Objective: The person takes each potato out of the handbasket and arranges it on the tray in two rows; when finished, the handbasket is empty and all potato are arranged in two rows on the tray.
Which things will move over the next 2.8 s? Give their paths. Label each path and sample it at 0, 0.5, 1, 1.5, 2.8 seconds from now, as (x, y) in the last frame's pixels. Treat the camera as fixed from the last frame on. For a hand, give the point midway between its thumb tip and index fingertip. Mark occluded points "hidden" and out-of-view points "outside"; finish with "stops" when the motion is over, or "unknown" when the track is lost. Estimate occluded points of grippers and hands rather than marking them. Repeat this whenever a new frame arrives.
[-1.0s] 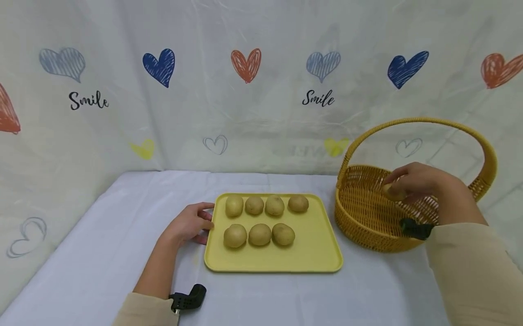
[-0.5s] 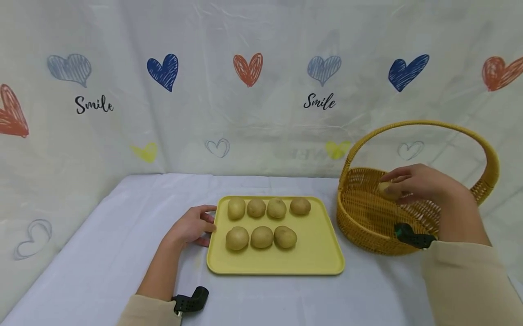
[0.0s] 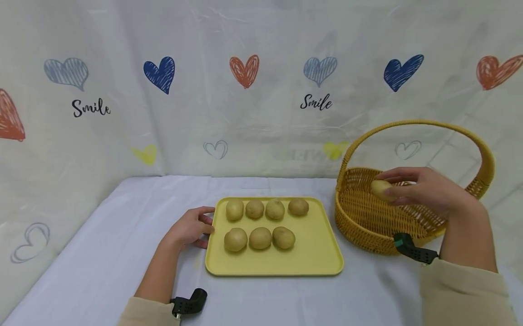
yellow potato: (382, 190) (367, 192) (353, 197) (334, 206) (314, 234)
right hand: (385, 186) (376, 189) (361, 193) (339, 204) (314, 236)

